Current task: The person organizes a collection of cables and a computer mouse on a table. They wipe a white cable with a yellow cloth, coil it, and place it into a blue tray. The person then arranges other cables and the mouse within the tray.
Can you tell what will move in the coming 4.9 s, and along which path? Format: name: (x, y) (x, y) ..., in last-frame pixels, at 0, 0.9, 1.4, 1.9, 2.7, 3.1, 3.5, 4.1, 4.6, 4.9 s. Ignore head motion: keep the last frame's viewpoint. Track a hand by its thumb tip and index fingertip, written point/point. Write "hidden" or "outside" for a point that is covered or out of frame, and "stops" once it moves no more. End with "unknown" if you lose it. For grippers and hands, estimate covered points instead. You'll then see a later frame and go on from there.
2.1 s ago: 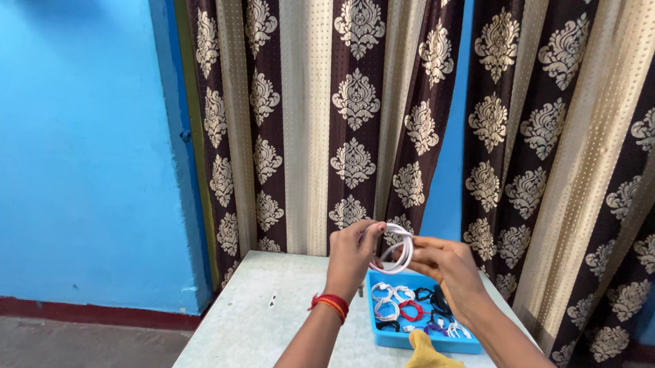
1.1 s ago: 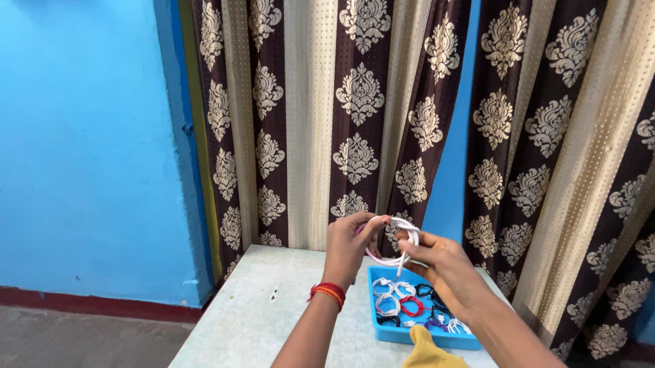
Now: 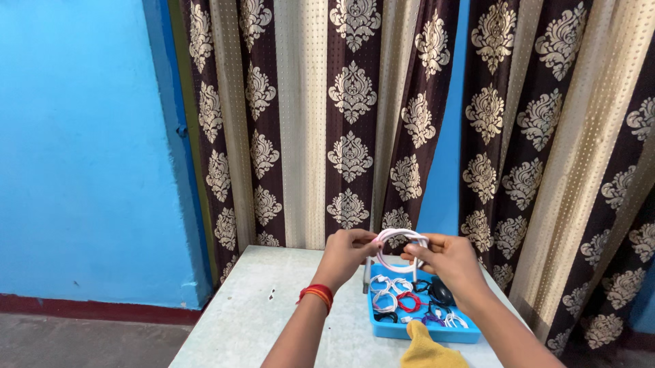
white coiled USB cable with pink tint: (399, 250) (407, 245) (409, 245) (395, 242) (386, 238) (392, 239) (391, 239) (394, 240) stops
left hand: (381, 244)/(379, 239) (380, 234)/(385, 246) (387, 233)/(385, 238) (384, 231)/(363, 225) (370, 224)/(351, 225) (374, 223)/(357, 225) (376, 225)/(357, 225) (379, 227)/(360, 226) (383, 228)/(365, 224) (387, 227)/(367, 223)
right hand: (412, 246)/(407, 243) (419, 244)/(417, 241) (420, 245)/(412, 247) (406, 247)/(402, 246) (398, 246)/(391, 241) (404, 241)/(397, 242) (403, 243)/(397, 244) (406, 241)/(401, 245) (410, 250)/(404, 247) (406, 249)/(405, 246)

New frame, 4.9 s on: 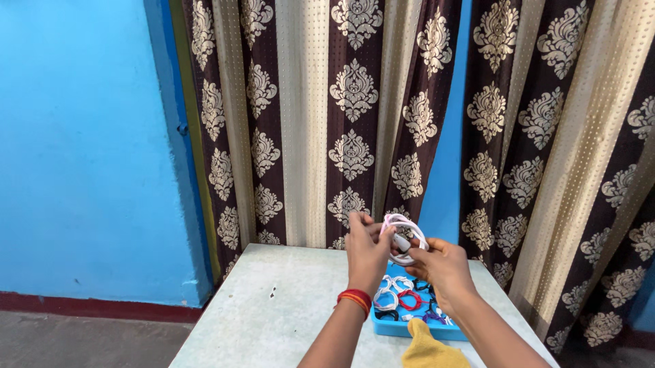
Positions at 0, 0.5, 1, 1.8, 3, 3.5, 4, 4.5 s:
white coiled USB cable with pink tint: (403, 239) (398, 238) (400, 242) (400, 243) (408, 248) (400, 241) (392, 255) (384, 249)
left hand: (392, 226)/(373, 222) (387, 223)/(368, 219) (387, 232)/(368, 229) (394, 246)/(393, 244) (400, 249)/(398, 248) (396, 248)/(392, 246) (350, 278)/(348, 269) (341, 279)/(343, 270)
right hand: (411, 249)/(410, 245) (407, 252)/(403, 258) (413, 248)/(408, 249) (416, 248)/(414, 245) (417, 252)/(417, 239) (413, 252)/(417, 246) (406, 276)/(410, 275) (396, 277)/(397, 279)

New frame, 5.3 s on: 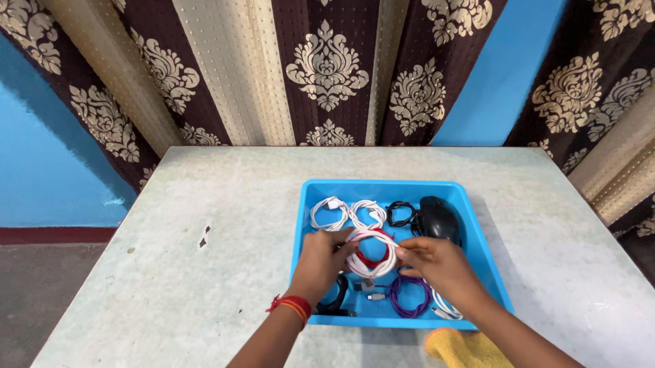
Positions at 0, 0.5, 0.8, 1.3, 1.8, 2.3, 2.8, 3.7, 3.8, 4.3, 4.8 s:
white coiled USB cable with pink tint: (370, 254) (371, 278) (383, 298) (392, 302) stops
white coiled USB cable: (445, 305) hidden hidden hidden (454, 300) (461, 300) (461, 306) (464, 295) stops
purple coiled cable: (409, 295) (417, 307) (422, 308) stops
left hand: (357, 244)/(356, 230) (359, 267)/(361, 249) (362, 275)/(365, 274) (379, 282)/(375, 273) (420, 290)/(424, 276) (420, 280)/(427, 268) (379, 269)/(381, 262) (348, 255)/(341, 233) (346, 253)/(340, 232) (339, 245)/(339, 241) (393, 244)/(400, 229)
right hand: (398, 254)/(396, 250) (422, 298)/(411, 295) (435, 301)/(414, 293) (427, 293)/(412, 282) (450, 307)/(438, 287) (455, 307)/(443, 284) (451, 286)/(440, 274) (392, 264)/(386, 250) (391, 266)/(385, 251) (394, 247)/(381, 227) (434, 243)/(437, 215)

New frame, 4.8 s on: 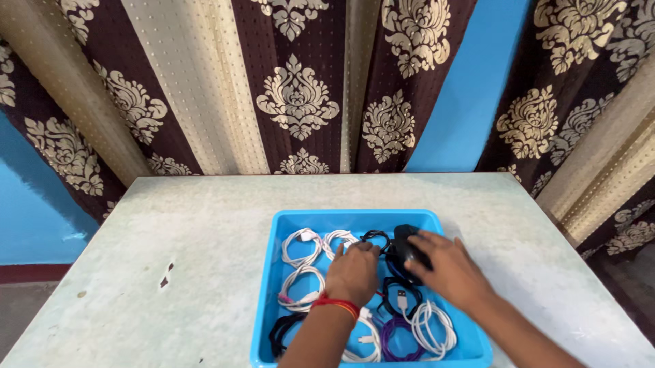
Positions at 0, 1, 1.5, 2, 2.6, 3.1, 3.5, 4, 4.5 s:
white coiled USB cable with pink tint: (363, 336) (363, 336) (363, 336) (363, 336) (350, 348) (344, 348) stops
black coiled cable: (287, 333) (287, 333) (287, 333) (287, 333) (293, 351) (300, 340) (311, 335) (310, 333) (319, 346)
left hand: (369, 267)/(376, 250) (349, 262)/(354, 258) (359, 266)/(369, 254) (355, 260)/(363, 245) (311, 324)/(308, 299) (299, 307)/(300, 295) (305, 300)/(310, 298) (308, 321)/(309, 300) (319, 351)/(314, 337)
right hand: (410, 265)/(412, 236) (397, 279)/(395, 242) (402, 280)/(399, 242) (419, 279)/(413, 248) (365, 323)/(362, 313) (345, 317)/(346, 309) (323, 316)/(321, 309) (343, 311)/(332, 295) (343, 344)/(331, 331)

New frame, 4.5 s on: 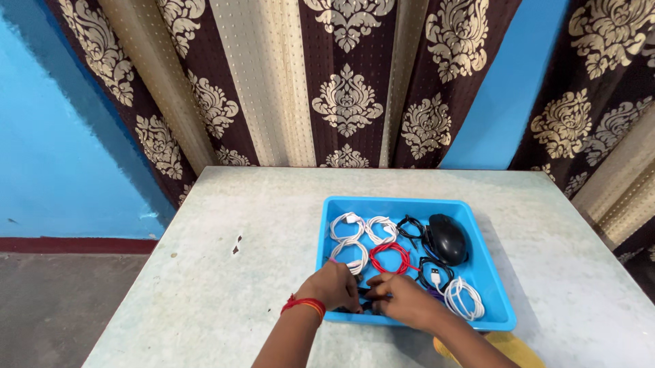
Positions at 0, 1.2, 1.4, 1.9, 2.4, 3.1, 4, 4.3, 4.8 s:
white coiled USB cable with pink tint: (386, 297) (386, 297) (386, 297) (386, 297) (386, 297) (386, 297) (386, 297) (386, 297) (397, 288)
black coiled cable: (363, 297) (353, 291) (355, 289) (351, 289) (348, 282) stops
white coiled cable with pink band: (349, 257) (349, 257) (349, 257) (349, 257) (352, 246) (349, 241) (352, 243) (355, 246) (358, 251)
left hand: (357, 314)/(352, 303) (336, 286)/(339, 283) (357, 306)/(342, 287) (346, 301)/(345, 281) (342, 267)/(348, 270) (335, 240)/(340, 223) (336, 260)/(344, 261) (340, 263)/(349, 260) (381, 286)/(376, 279)
right hand: (378, 308)/(367, 299) (366, 280)/(362, 271) (376, 288)/(374, 274) (378, 284)/(373, 275) (385, 277)/(363, 251) (361, 245)/(358, 233) (379, 258)/(366, 252) (401, 252)/(392, 246) (411, 274)/(406, 266)

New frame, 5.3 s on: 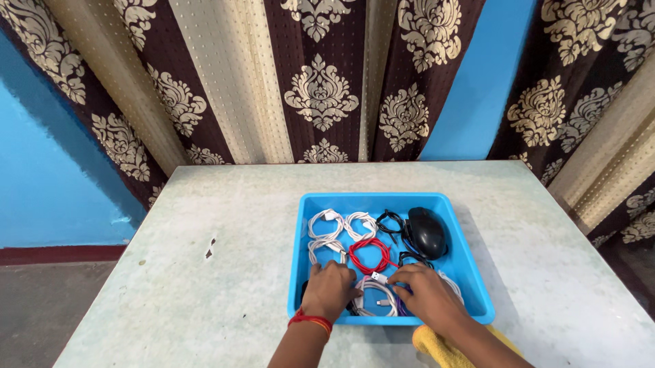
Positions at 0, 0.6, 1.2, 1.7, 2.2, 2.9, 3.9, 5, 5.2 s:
white coiled USB cable with pink tint: (376, 296) (380, 304) (395, 320) stops
white coiled USB cable: (451, 288) (434, 294) (439, 297) (439, 297) (443, 314) (438, 313) (436, 317) hidden hidden
purple coiled cable: (404, 304) (404, 304) (404, 304) (404, 304) (404, 304) (404, 304) (404, 304) (423, 326) (422, 326)
left hand: (360, 296)/(352, 286) (367, 287)/(365, 273) (350, 275)/(340, 252) (353, 305)/(335, 269) (376, 288)/(367, 270) (378, 289)/(353, 263) (357, 295)/(373, 273) (401, 328)/(393, 314) (401, 330)/(390, 321)
right hand: (394, 290)/(389, 279) (421, 282)/(414, 273) (450, 279)/(440, 251) (465, 304)/(438, 272) (448, 305)/(434, 290) (464, 300)/(436, 287) (444, 305)/(419, 298) (414, 315)/(411, 306) (415, 315)/(409, 304)

